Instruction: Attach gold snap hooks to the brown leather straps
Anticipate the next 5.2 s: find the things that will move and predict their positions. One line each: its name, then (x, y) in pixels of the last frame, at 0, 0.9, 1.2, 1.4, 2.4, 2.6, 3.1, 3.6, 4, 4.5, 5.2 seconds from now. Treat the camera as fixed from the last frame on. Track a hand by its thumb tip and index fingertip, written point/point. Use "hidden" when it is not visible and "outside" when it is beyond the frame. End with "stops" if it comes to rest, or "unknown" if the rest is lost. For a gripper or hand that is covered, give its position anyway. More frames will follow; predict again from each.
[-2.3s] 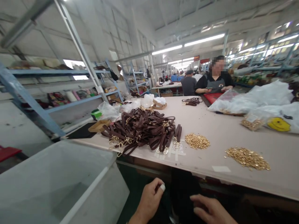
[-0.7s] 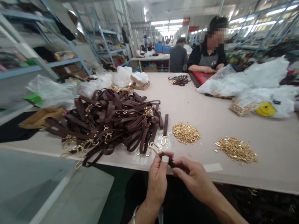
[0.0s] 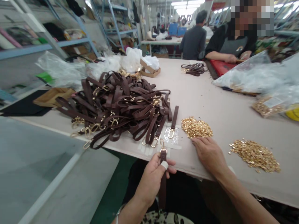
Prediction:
brown leather strap with gold snap hook: (163, 174) (168, 173) (174, 166) (176, 160) (181, 167) (183, 166) (190, 158) (198, 157) (198, 157) (193, 162) (221, 173)
left hand: (167, 164)/(169, 160) (175, 161)/(176, 156) (179, 159)/(180, 153) (181, 161)/(182, 154) (182, 169)/(186, 163) (183, 171)/(185, 162) (191, 159)/(186, 149) (202, 164)/(199, 155) (202, 165)/(199, 160) (193, 169)/(200, 163) (208, 181)/(216, 178)
right hand: (194, 145)/(191, 141) (199, 148)/(193, 149) (198, 150)/(194, 152) (191, 156)/(192, 157) (185, 166)/(186, 164) (187, 167)/(188, 165) (222, 155)/(218, 152) (232, 154)/(226, 152) (206, 162)/(205, 163) (202, 165)/(201, 168) (220, 180)/(226, 169)

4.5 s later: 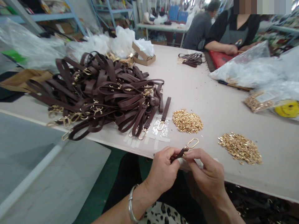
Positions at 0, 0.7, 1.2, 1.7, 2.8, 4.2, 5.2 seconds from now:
brown leather strap with gold snap hook: (179, 155) (202, 166) hidden hidden hidden hidden hidden
brown leather strap with gold snap hook: (166, 111) (166, 111) (166, 111) (167, 120) (174, 145) (180, 154) (189, 159)
left hand: (179, 161)/(187, 156) (193, 174)/(201, 170) (161, 116)/(169, 116) (164, 116)/(170, 116) (180, 153)/(182, 143) (184, 158)/(179, 149) (193, 168)/(192, 160)
right hand: (189, 158)/(187, 161) (204, 173)/(212, 162) unknown

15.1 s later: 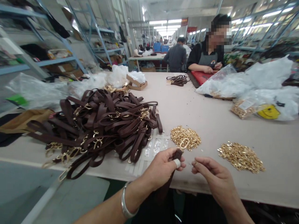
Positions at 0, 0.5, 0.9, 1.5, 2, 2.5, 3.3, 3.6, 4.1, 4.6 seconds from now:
brown leather strap with gold snap hook: (176, 159) (181, 173) (181, 177) (185, 177) (187, 180) (192, 182) (185, 176) (183, 177) (188, 175) (188, 175)
left hand: (183, 164)/(185, 159) (183, 179)/(189, 168) (187, 185)/(192, 176) (187, 185)/(195, 175) (186, 184)/(196, 178) (185, 185)/(197, 180) (187, 177)/(187, 167) (193, 181)/(192, 169) (192, 185)/(192, 176) (188, 183)/(194, 177)
right hand: (195, 165)/(193, 163) (191, 180)/(189, 179) (188, 181)/(187, 180) (193, 184)/(188, 180) (194, 186)/(193, 187) (196, 184)/(195, 187) (242, 170)/(239, 167) (239, 169)/(234, 166) (221, 173)/(223, 169) (196, 180)/(194, 179)

